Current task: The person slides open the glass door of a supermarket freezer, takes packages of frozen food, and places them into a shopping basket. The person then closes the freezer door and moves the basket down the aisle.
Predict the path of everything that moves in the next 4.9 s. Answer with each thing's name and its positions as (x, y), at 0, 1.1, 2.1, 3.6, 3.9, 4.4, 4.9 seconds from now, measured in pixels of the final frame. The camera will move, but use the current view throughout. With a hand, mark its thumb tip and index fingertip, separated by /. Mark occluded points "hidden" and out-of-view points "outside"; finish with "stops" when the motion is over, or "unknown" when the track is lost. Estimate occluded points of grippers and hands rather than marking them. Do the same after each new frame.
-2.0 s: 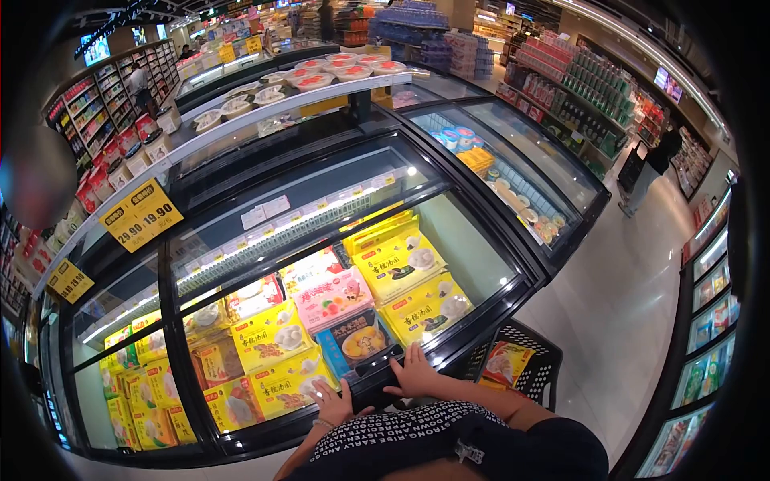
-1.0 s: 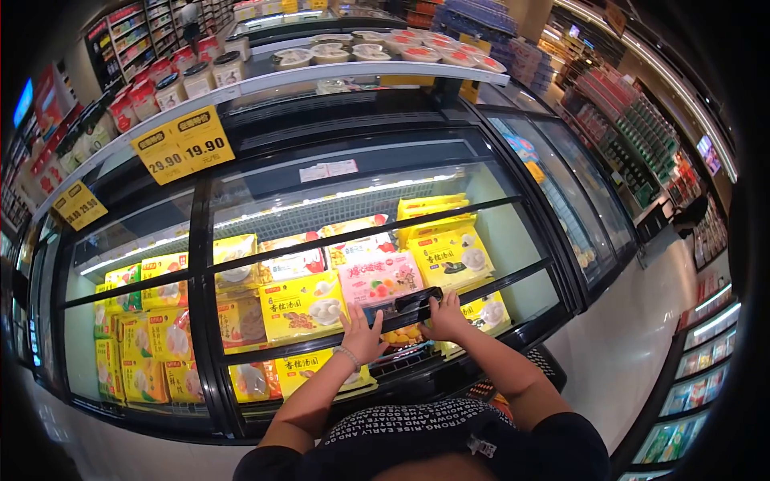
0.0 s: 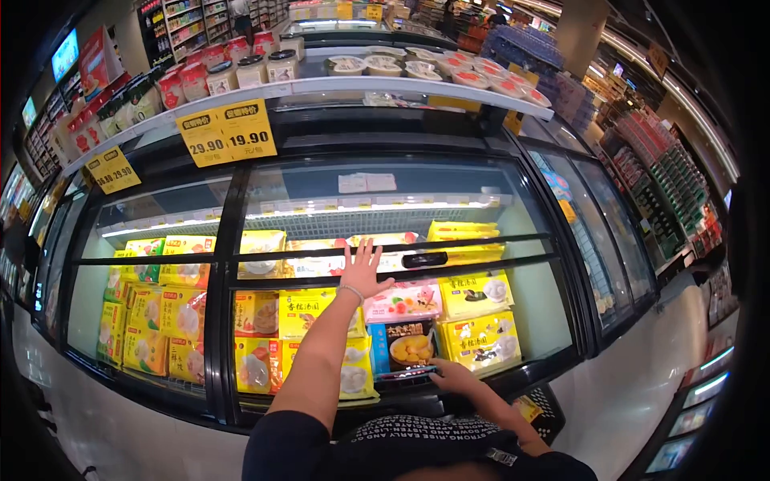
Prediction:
pink frozen food package: (402, 301) (402, 301) (406, 298) (471, 368) (491, 372) (554, 409) (554, 431)
left hand: (392, 281)/(378, 246) (350, 365)/(342, 354) (373, 301)/(379, 306) (425, 370)/(425, 353) (453, 381)/(451, 358) (519, 396)/(517, 381) (513, 393)/(512, 389)
right hand: (430, 378)/(431, 363) (459, 394)/(461, 389) (460, 394)/(462, 386) (503, 383)/(497, 364) (513, 390)/(502, 377) (558, 440)/(552, 431) (552, 443)/(555, 441)

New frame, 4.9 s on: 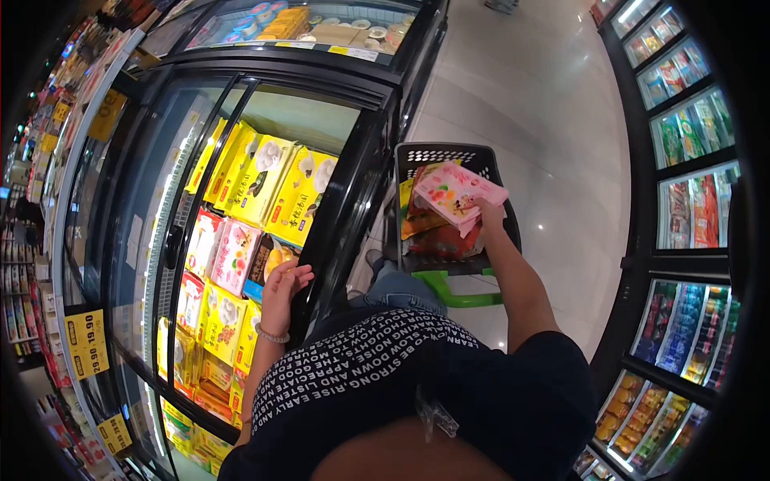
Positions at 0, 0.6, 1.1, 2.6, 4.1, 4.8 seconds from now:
pink frozen food package: (460, 194) (426, 204) (416, 212) stops
left hand: (289, 272)/(296, 262) (276, 294)/(282, 287) (283, 302)/(288, 296) (267, 373)/(259, 369) (267, 374)/(260, 370) (260, 348)/(257, 347)
right hand: (476, 202)/(482, 194) (427, 216)/(426, 217) (434, 224)/(432, 227) (292, 265)/(292, 255) (290, 261)/(291, 255) (287, 260)/(289, 256)

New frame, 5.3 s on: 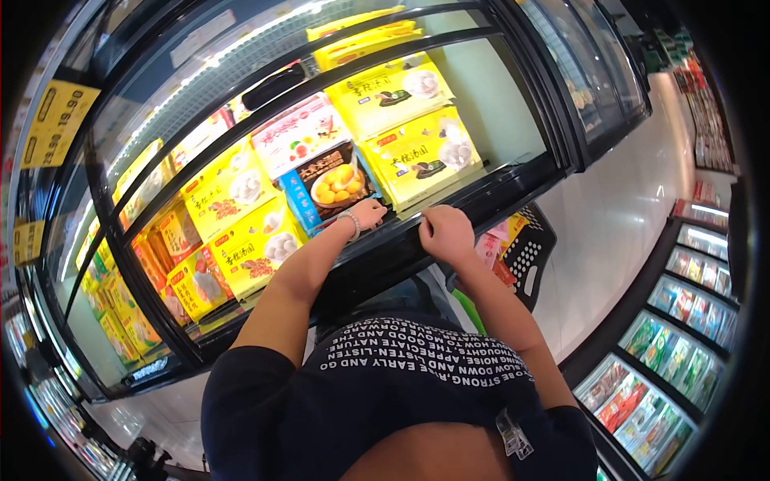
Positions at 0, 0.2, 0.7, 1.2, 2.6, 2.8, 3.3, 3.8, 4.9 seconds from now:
sliding glass freezer door: (247, 108) (247, 108) (247, 108) (247, 108) (247, 108) (247, 108) (247, 108) (247, 108) (259, 95)
yellow sesame rice ball package: (423, 156) (423, 156) (423, 156) (426, 145) (451, 263) (512, 259) (545, 249) (506, 234) (507, 227)
left hand: (386, 209)/(383, 214) (389, 196)/(389, 203) (387, 189)/(390, 193) (389, 171)/(388, 176) (359, 317)/(375, 299) (449, 292)/(458, 281) (470, 280)/(479, 274) (431, 282)/(440, 273) (285, 105)/(262, 78)
right hand: (426, 220)/(429, 220) (429, 220)/(429, 215) (426, 221)/(433, 222) (426, 223)/(432, 223) (523, 283)/(503, 256) (553, 301)/(541, 279) (552, 286)/(550, 274) (494, 251)/(489, 247) (397, 256)/(403, 257)

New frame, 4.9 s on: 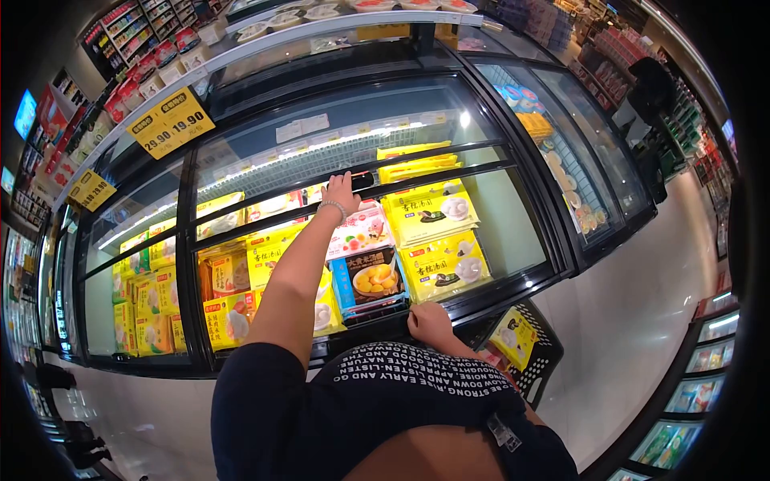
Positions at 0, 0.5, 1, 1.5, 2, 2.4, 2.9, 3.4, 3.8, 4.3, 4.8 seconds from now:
sliding glass freezer door: (337, 188) (341, 196) (356, 237) (359, 241) (366, 225) stops
black shopping basket with green handle: (515, 354) (515, 354) (515, 354) (515, 354) (515, 354) (513, 367) (519, 374) (520, 378) (524, 375) (521, 380) (526, 382)
left hand: (358, 196)/(346, 173) (370, 211)/(348, 193) (394, 298)/(370, 260) (404, 351)/(393, 320) (404, 352)/(393, 318) (405, 354)/(393, 321) (466, 428)/(490, 405) (491, 442)/(501, 429) (497, 429)/(504, 418) (487, 443)/(477, 427) (498, 438)/(491, 421)
right hand: (412, 314)/(417, 315) (414, 313)/(418, 313) (417, 310)/(420, 298) (416, 311)/(423, 315) (473, 357)/(481, 338) (531, 432)/(525, 437) (526, 433)/(522, 438) (514, 437)/(510, 441) (524, 431)/(519, 435) (491, 447)/(492, 444) (494, 441)/(501, 439)

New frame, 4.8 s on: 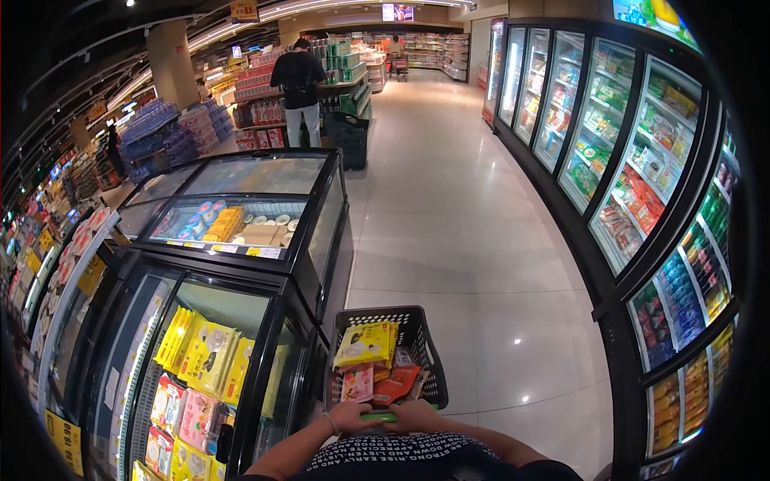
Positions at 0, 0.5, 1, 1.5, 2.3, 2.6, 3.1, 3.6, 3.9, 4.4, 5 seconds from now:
black shopping basket with green handle: (385, 360) (380, 330) (356, 284) (368, 267) (409, 214) (410, 191) (402, 170) (405, 146) (413, 138) (407, 125) (397, 119)
left hand: (382, 423)/(368, 420) (375, 382)/(361, 378) (238, 278)/(283, 242) (216, 184)/(258, 146) (409, 108)/(460, 103) (409, 74)/(438, 77) (380, 61)/(394, 66) (420, 97)/(418, 104) (414, 162)/(411, 166) (417, 147)/(414, 155) (411, 141)/(408, 146)
right hand: (384, 427)/(399, 415) (376, 389)/(386, 374) (377, 354)/(393, 348) (381, 326)/(398, 322) (402, 260)/(410, 257) (407, 234)/(416, 235) (414, 209)/(422, 209) (417, 181)/(422, 182) (420, 169)/(425, 170) (420, 153)/(425, 152) (415, 144)/(418, 143)

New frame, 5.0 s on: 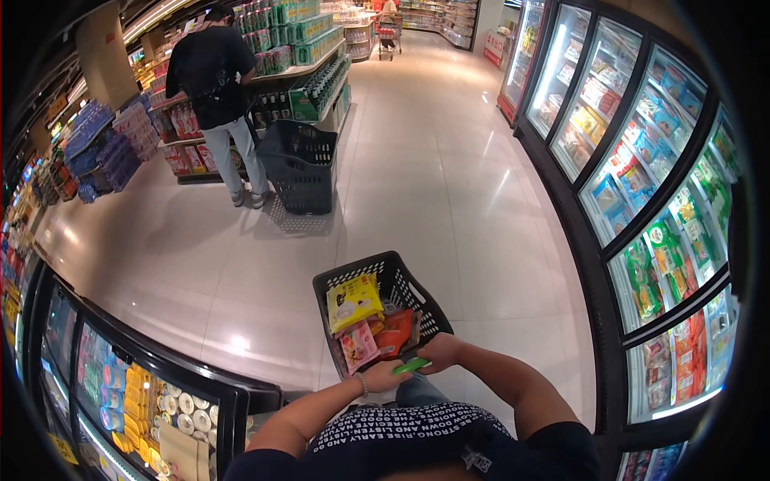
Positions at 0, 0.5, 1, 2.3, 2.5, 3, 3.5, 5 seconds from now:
black shopping basket with green handle: (379, 316) (347, 272) (306, 262) (223, 266) (208, 267) (180, 278) (152, 271) (128, 290)
left hand: (412, 376)/(402, 372) (393, 302)/(385, 304) (361, 264)/(354, 264) (252, 250)/(247, 264) (232, 249)/(229, 265) (191, 261)/(190, 277) (153, 264)/(150, 276) (120, 332)/(111, 343)
right hand: (422, 371)/(430, 358) (403, 293)/(406, 280) (365, 251)/(362, 238) (254, 243)/(250, 238) (234, 245)/(233, 239) (195, 257)/(195, 250) (159, 262)/(161, 255) (132, 258)/(132, 252)

